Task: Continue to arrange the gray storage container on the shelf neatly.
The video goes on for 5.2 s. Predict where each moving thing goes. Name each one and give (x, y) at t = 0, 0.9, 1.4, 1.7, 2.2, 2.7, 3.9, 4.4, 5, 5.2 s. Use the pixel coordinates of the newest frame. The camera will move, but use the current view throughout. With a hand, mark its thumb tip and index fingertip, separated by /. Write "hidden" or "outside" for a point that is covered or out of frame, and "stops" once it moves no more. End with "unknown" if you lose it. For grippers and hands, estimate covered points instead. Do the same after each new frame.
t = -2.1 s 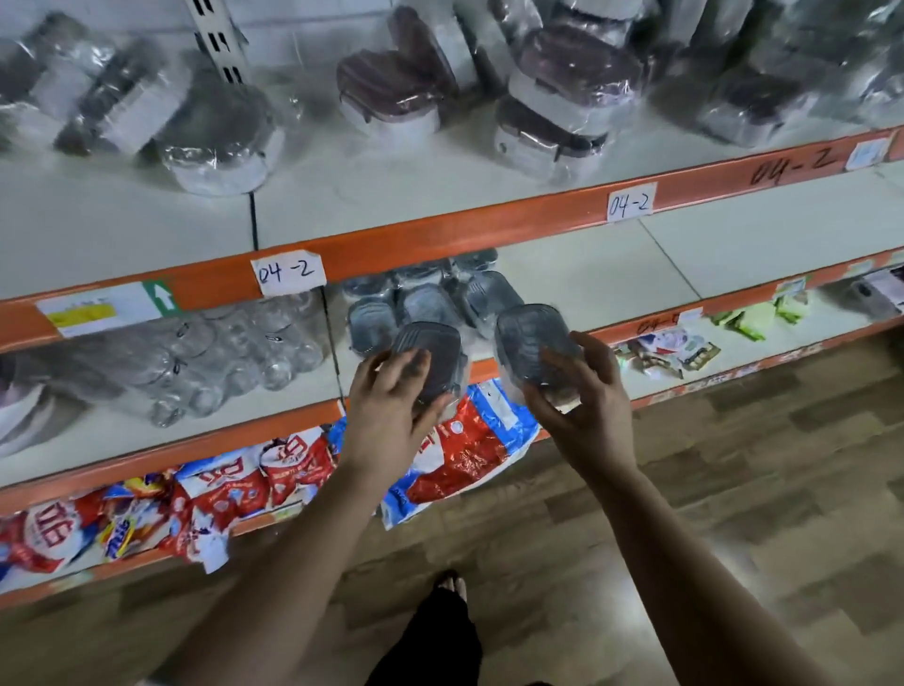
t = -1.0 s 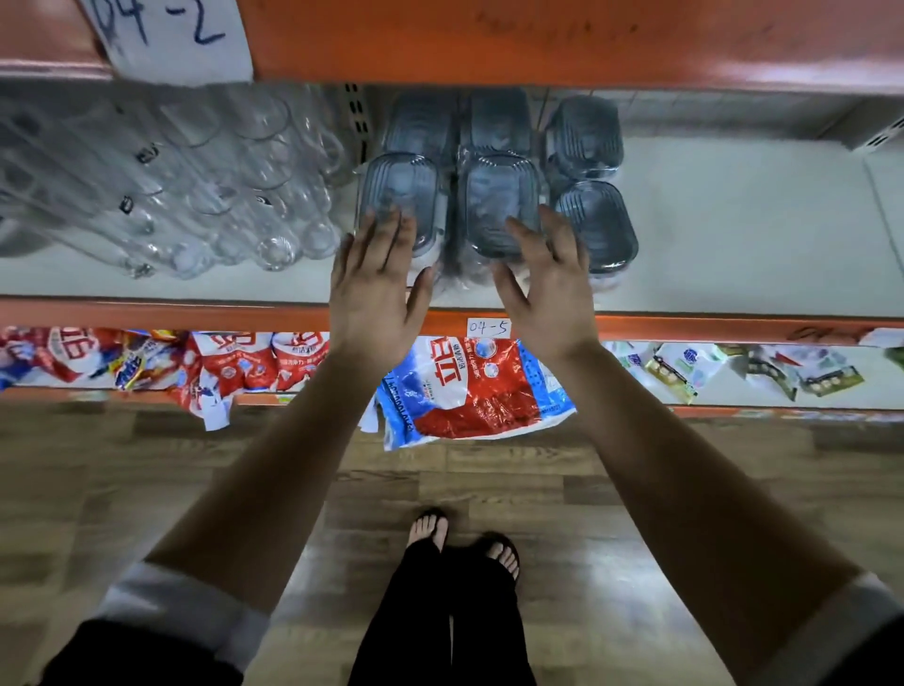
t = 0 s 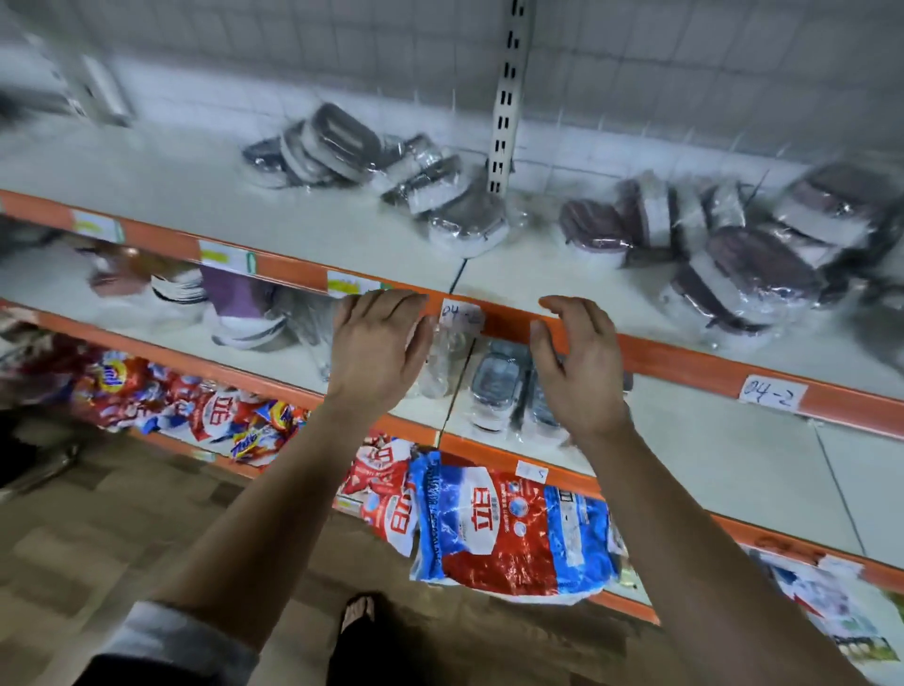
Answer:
dark gray lidded container: (268, 161) (268, 161) (268, 161) (268, 161) (271, 150) (259, 164) (306, 199) (447, 338) (515, 415) (512, 400)
dark gray lidded container: (302, 154) (302, 154) (296, 150) (292, 147) (294, 155) (286, 167) (373, 233) (546, 388) (605, 444) (614, 424)
left hand: (423, 315)/(419, 303) (235, 169)/(236, 158) (243, 160)/(252, 152) (244, 163)/(248, 151) (255, 177)/(257, 150) (257, 181)/(250, 175) (298, 206)/(283, 185) (454, 371)/(426, 333) (523, 439)/(501, 409) (523, 419)/(502, 395)
right hand: (539, 323)/(543, 305) (288, 165)/(296, 148) (263, 149)/(258, 130) (272, 159)/(282, 144) (288, 161)/(300, 158) (296, 166)/(298, 149) (355, 255)/(389, 230) (535, 428)/(568, 389) (592, 466)/(621, 458) (602, 442)/(630, 437)

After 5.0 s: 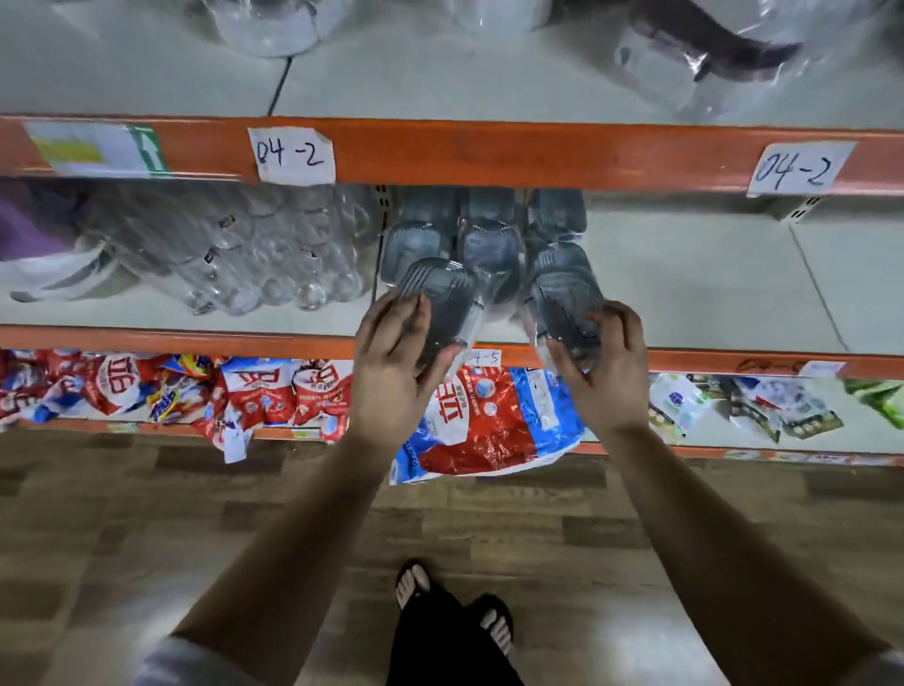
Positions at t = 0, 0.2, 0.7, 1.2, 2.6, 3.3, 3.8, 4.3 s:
dark gray lidded container: (439, 303) (436, 282) (430, 256) (423, 238) (409, 247) stops
dark gray lidded container: (566, 311) (574, 283) (565, 264) stops
left hand: (453, 334)/(418, 300) (452, 305)/(419, 279) (448, 278)/(417, 253) (448, 280)/(418, 238) (460, 345)/(458, 303) outside outside outside
right hand: (553, 343)/(588, 324) (562, 309)/(595, 294) (564, 279)/(585, 264) (596, 298)/(609, 292) (593, 318)/(594, 298) outside outside outside

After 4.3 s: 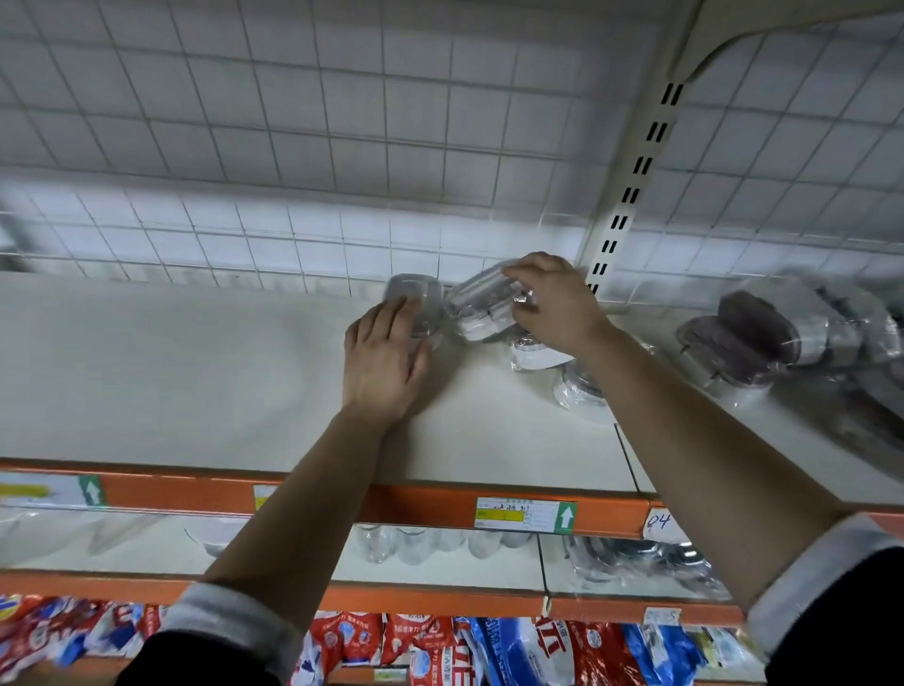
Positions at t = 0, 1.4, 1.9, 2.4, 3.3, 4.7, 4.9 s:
light gray lidded container: (414, 304) (403, 323) (622, 370) outside outside outside outside
light gray lidded container: (489, 300) (583, 303) (878, 434) outside outside (877, 585) (850, 589)
left hand: (428, 339)/(413, 308) (422, 344)/(405, 332) (689, 429)/(656, 400) outside outside (814, 568)/(783, 534) (826, 640)/(797, 607)
right hand: (518, 308)/(506, 274) (577, 324)/(593, 305) (866, 449)/(884, 431) outside outside (870, 603)/(872, 589) (848, 609)/(847, 590)

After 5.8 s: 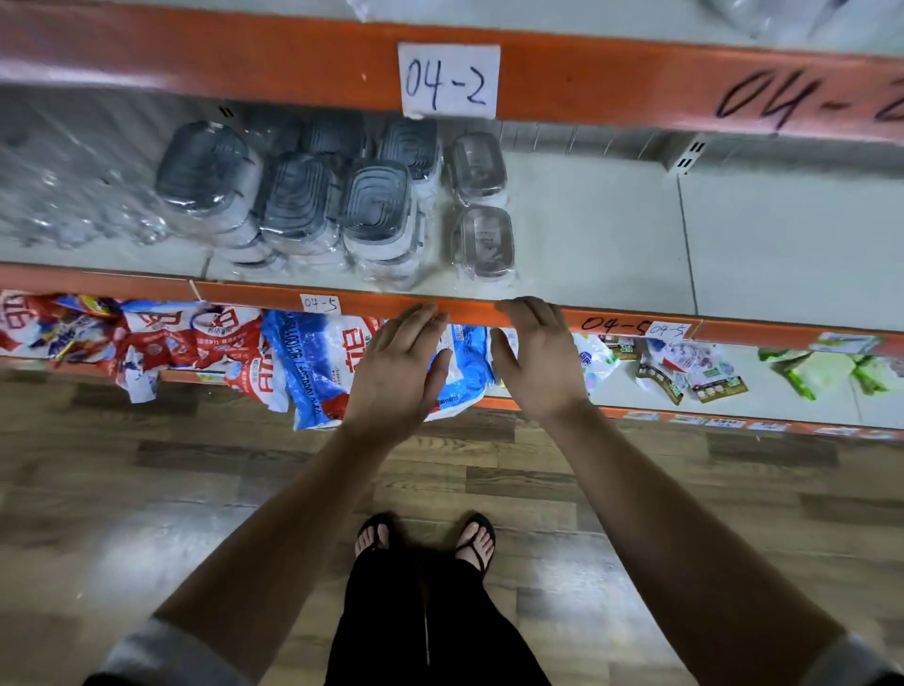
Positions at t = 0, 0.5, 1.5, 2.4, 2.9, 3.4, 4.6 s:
light gray lidded container: outside outside outside outside outside outside (472, 260)
light gray lidded container: outside outside outside outside outside outside (562, 308)
left hand: (443, 349)/(437, 316) (275, 233)/(271, 180) outside outside outside outside (481, 295)/(469, 264)
right hand: (503, 335)/(500, 308) (392, 192)/(399, 169) outside outside outside outside (544, 332)/(575, 303)

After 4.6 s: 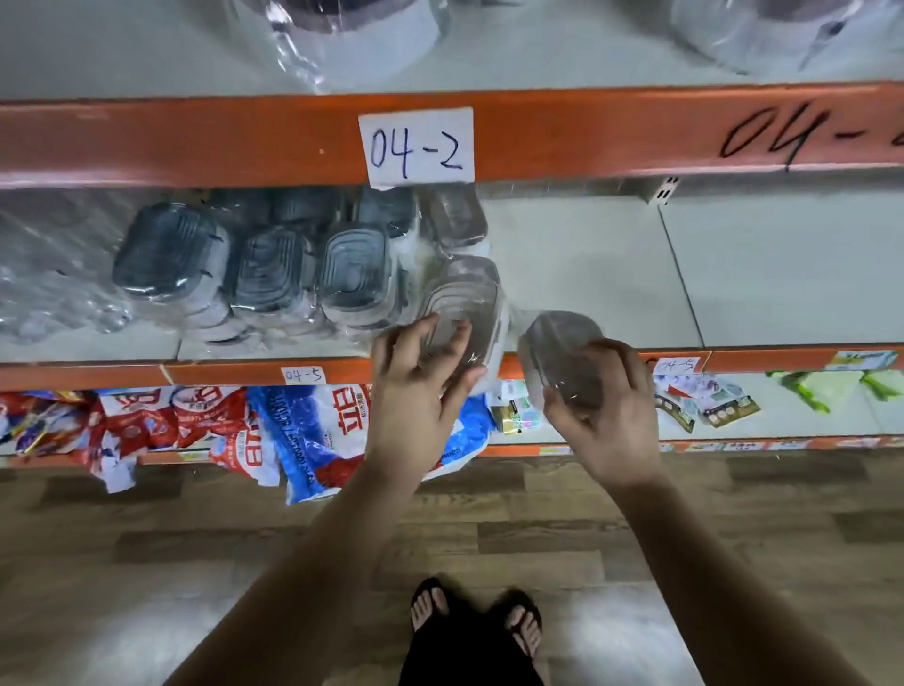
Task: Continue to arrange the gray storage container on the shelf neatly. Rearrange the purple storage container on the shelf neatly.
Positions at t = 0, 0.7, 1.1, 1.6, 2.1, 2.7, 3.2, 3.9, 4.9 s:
light gray lidded container: (462, 325) (475, 191) (463, 198) (463, 206) stops
light gray lidded container: (564, 362) (575, 320) (560, 322) (498, 288) (476, 281) stops
purple lidded container: (346, 28) (346, 28) (346, 28) (346, 28) (346, 28) (346, 28) (346, 28) (346, 28) outside
left hand: (476, 360)/(459, 326) (503, 219)/(485, 192) (485, 241)/(462, 209) (459, 337)/(455, 336) (431, 360)/(421, 367) (471, 348)/(454, 364) (299, 71)/(296, 130) outside (364, 24)/outside
right hand: (549, 392)/(577, 355) (559, 344)/(578, 318) (546, 346)/(563, 322) (482, 318)/(503, 295) (487, 344)/(495, 314) (619, 334)/(627, 313) outside outside outside

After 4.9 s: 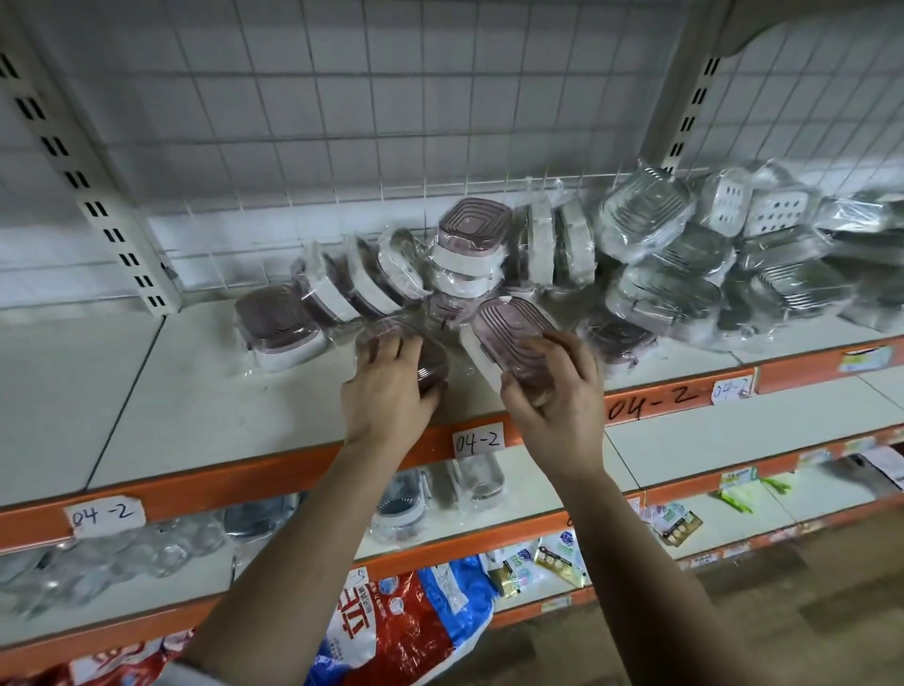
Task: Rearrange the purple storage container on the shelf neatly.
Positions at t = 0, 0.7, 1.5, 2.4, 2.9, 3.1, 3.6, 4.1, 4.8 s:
purple lidded container: (511, 344) (610, 388) (681, 492) (601, 457) (579, 444) (565, 426) (559, 413) stops
purple lidded container: (404, 358) (476, 389) (611, 535) (517, 417) (518, 422) (518, 422) (518, 422) (518, 422) hidden
left hand: (439, 382)/(412, 341) (527, 430)/(486, 387) (650, 571)/(613, 534) (523, 436)/(515, 411) (549, 490)/(540, 492) (553, 486)/(541, 492) (551, 489)/(540, 492) (623, 521)/(603, 527) (484, 436)/(464, 439)
right hand: (509, 378)/(525, 343) (611, 420)/(616, 381) (693, 515)/(687, 488) (601, 474)/(603, 457) (577, 460)/(581, 442) (563, 438)/(566, 423) (570, 441)/(571, 417) (643, 479)/(637, 462) (575, 400)/(568, 388)

